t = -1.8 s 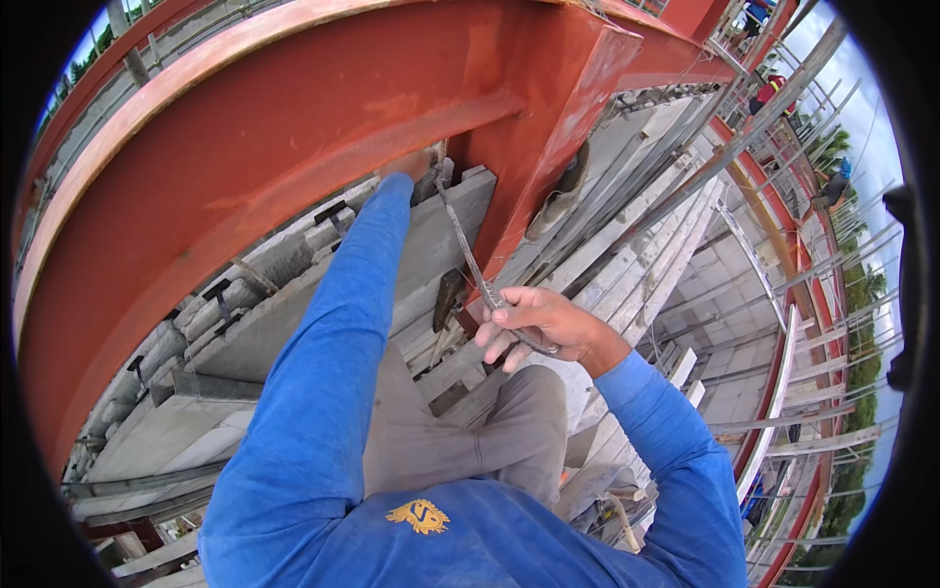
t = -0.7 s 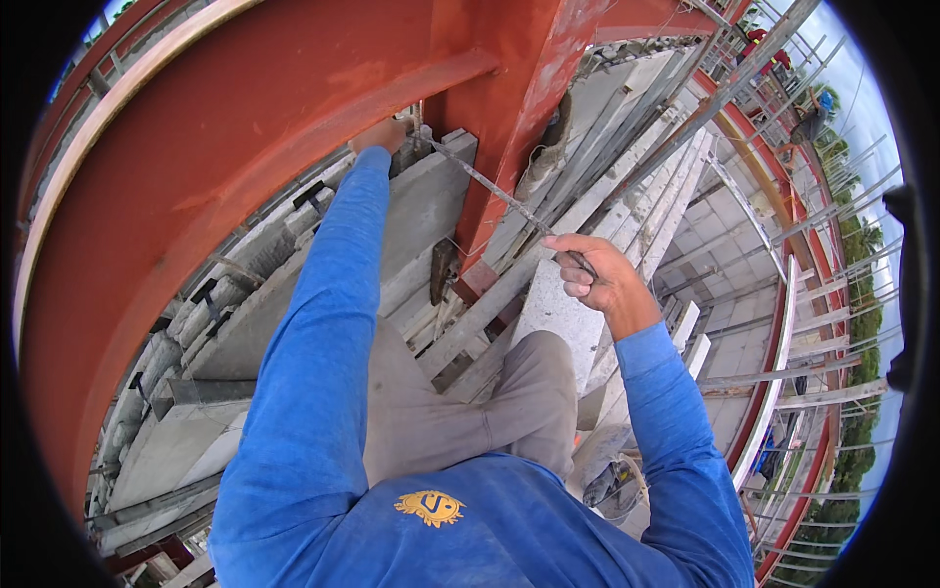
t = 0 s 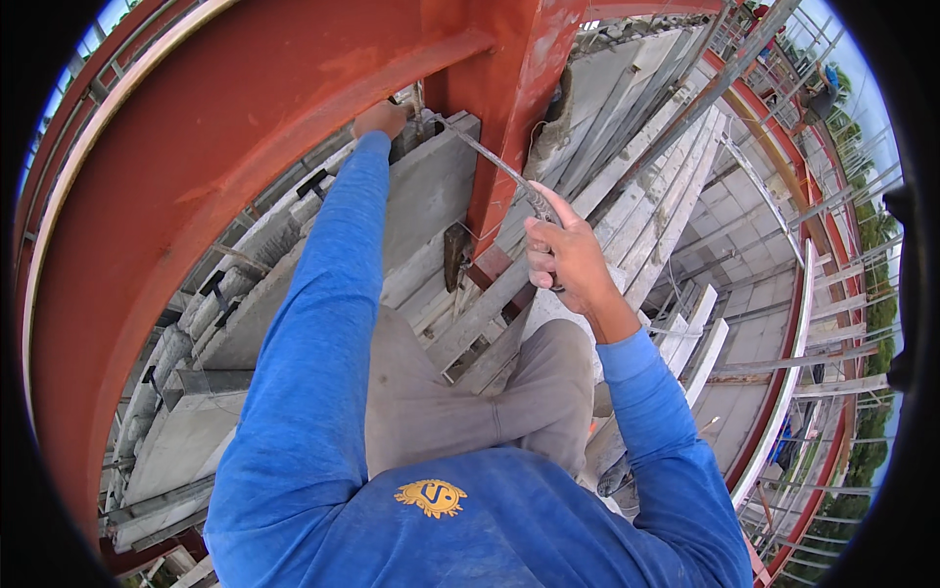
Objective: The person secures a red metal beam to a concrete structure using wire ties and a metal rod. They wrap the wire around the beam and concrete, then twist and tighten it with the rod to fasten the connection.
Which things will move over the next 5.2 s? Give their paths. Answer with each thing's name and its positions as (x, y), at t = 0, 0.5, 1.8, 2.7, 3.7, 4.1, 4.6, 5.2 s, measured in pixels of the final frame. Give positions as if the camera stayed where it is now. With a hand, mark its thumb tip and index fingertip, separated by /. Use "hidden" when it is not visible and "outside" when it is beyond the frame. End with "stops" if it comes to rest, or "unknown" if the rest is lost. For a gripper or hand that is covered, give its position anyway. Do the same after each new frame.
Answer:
metal rod with looped handle: (517, 179) (474, 208) (503, 188) (500, 179) (496, 188) (494, 177) (491, 158) (496, 162)
right hand: (532, 224)/(529, 194) (498, 246)/(487, 203) (541, 213)/(552, 218) (547, 217)/(564, 215) (578, 224)/(563, 204) (572, 215)/(580, 202) (583, 185)/(567, 175) (591, 189)/(586, 161)

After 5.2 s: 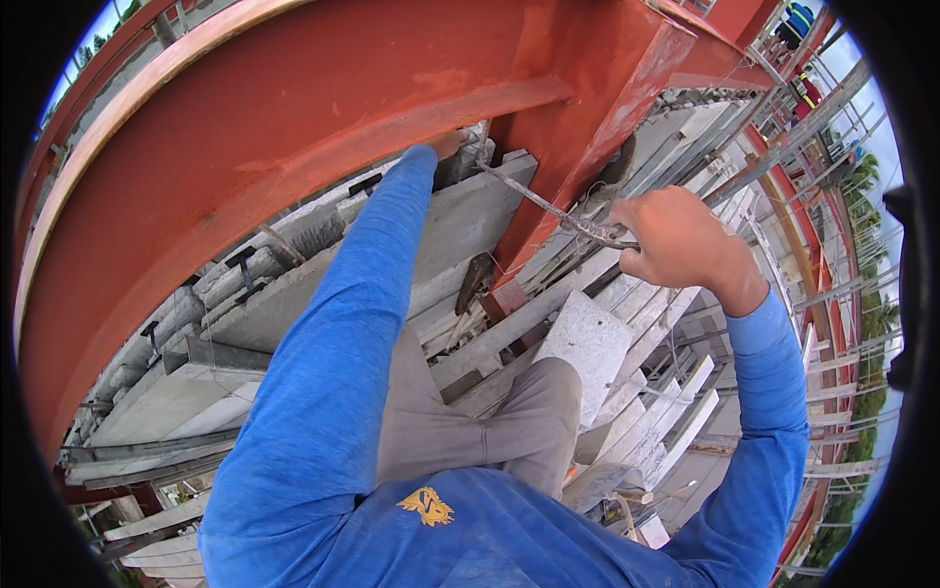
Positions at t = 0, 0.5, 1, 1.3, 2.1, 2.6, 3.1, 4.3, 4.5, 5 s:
metal rod with looped handle: (555, 212) (552, 215) (538, 251) (490, 265) (550, 204) (570, 179) (532, 242) (553, 146) (547, 144) (547, 186)
left hand: (469, 132)/(452, 116) (459, 129)/(445, 114) (474, 133)/(459, 116) (466, 132)/(451, 113) (469, 132)/(456, 112) (470, 129)/(460, 110) (469, 129)/(459, 110) (466, 132)/(449, 111) (467, 129)/(449, 109) (454, 120)/(435, 104)
right hand: (636, 256)/(636, 229) (619, 269)/(628, 256) (572, 293)/(570, 302) (501, 321)/(495, 318) (611, 231)/(616, 229) (652, 178)/(648, 167) (547, 317)/(583, 309) (625, 129)/(615, 129) (602, 113)/(601, 117) (614, 207)/(591, 182)

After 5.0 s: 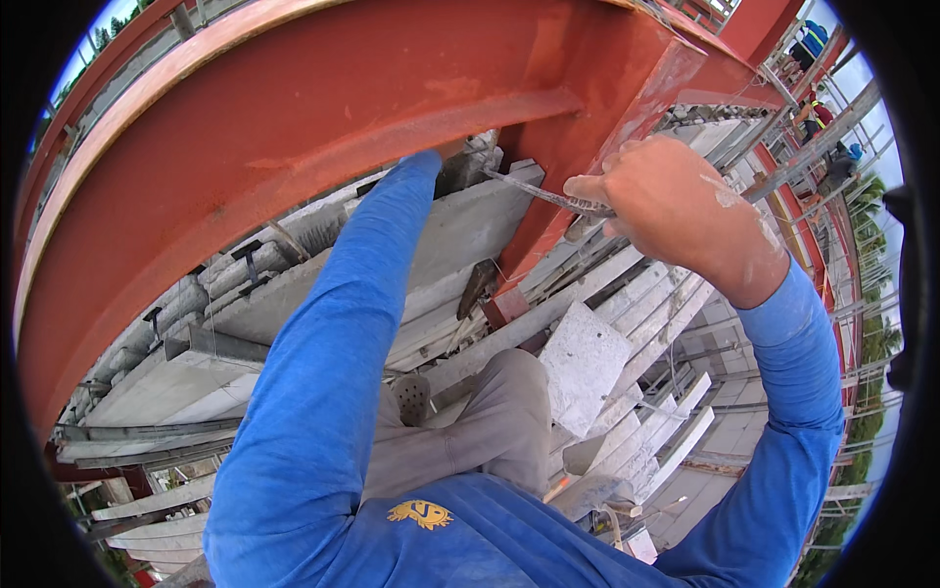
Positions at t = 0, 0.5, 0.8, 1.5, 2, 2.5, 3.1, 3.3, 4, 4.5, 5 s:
metal rod with looped handle: (555, 198) (555, 213) (568, 185) (600, 302) (596, 358) (597, 397) (577, 378) (574, 368) hidden hidden hidden
left hand: (470, 128)/(452, 111) (421, 171)/(405, 154) (424, 166)/(409, 154) (503, 163)/(480, 165) (481, 153)/(463, 149) (460, 143)/(446, 145) outside (133, 37)/(132, 36) (224, 21)/(198, 26) (242, 15)/(214, 24) (202, 28)/(179, 40)
right hand: (618, 223)/(598, 197) (616, 246)/(600, 213) (635, 190)/(613, 178) (680, 305)/(651, 290) (595, 391)/(599, 382) (569, 425)/(570, 421) (562, 420)/(575, 413) (568, 409)/(578, 401) (385, 206)/(390, 181) (380, 199)/(386, 181) (390, 191)/(399, 178)

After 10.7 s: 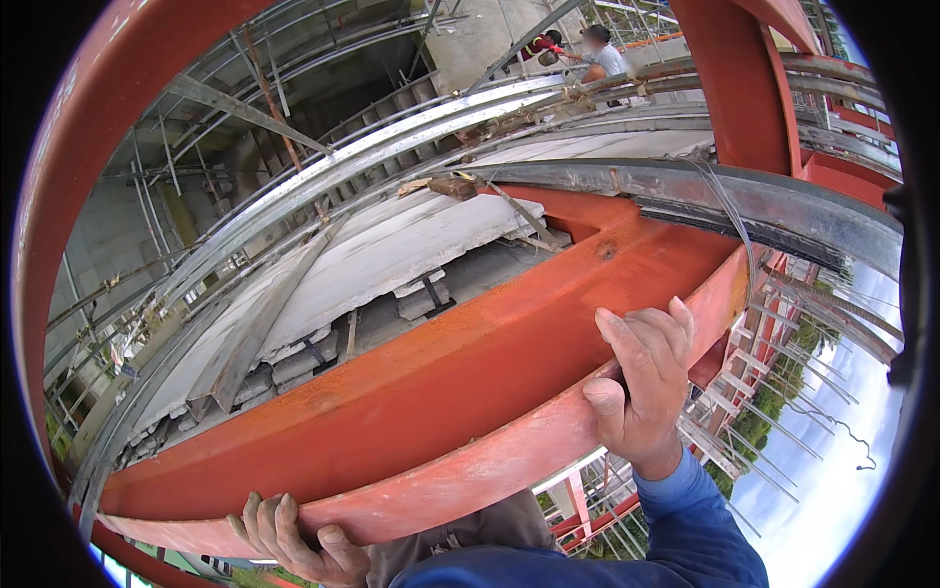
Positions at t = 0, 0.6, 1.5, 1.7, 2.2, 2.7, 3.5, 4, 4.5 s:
left hand: (324, 528)/(278, 496) (317, 525)/(272, 497) (320, 531)/(275, 496) (321, 532)/(275, 498) (319, 529)/(276, 496) (319, 530)/(277, 496) (306, 526)/(264, 497) (316, 503)/(269, 475) (298, 498)/(259, 465)
right hand: (577, 389)/(605, 317) (570, 394)/(600, 325) (563, 407)/(594, 330) (561, 411)/(594, 332) (562, 414)/(594, 335) (567, 412)/(596, 337) (563, 392)/(598, 327) (577, 369)/(599, 318) (682, 440)/(666, 378)

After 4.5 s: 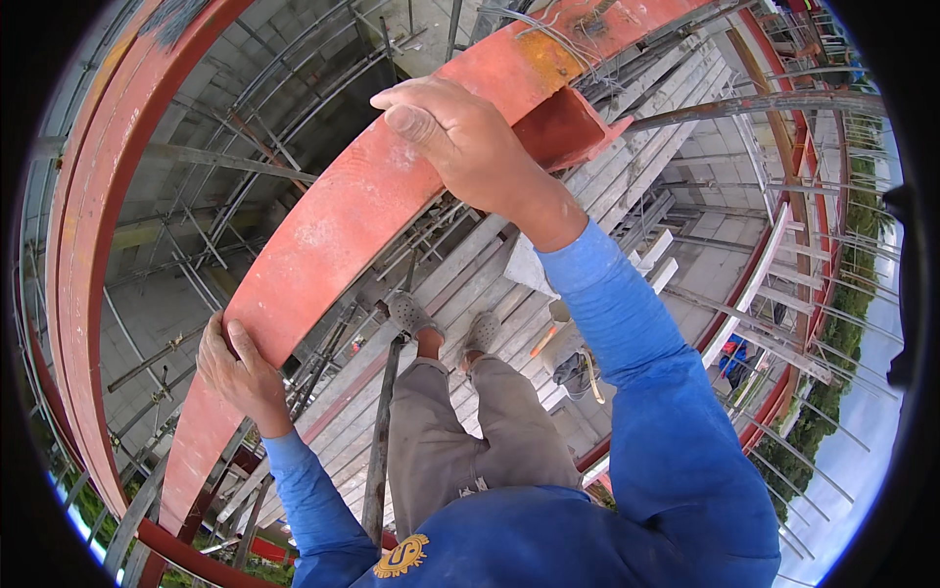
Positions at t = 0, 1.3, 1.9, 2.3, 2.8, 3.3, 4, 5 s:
left hand: (232, 324)/(220, 315) (227, 303)/(211, 294) (236, 293)/(220, 287) (232, 298)/(220, 296) (211, 277)/(224, 286) (230, 277)/(244, 297) (232, 283)/(245, 306) (239, 289)/(251, 317)
right hand: (401, 130)/(394, 111) (554, 335)/(545, 334) (568, 425)/(567, 423) (565, 419)/(558, 422) (568, 374)/(563, 373) (578, 338)/(570, 337) (351, 127)/(357, 117) (350, 124)/(363, 119)

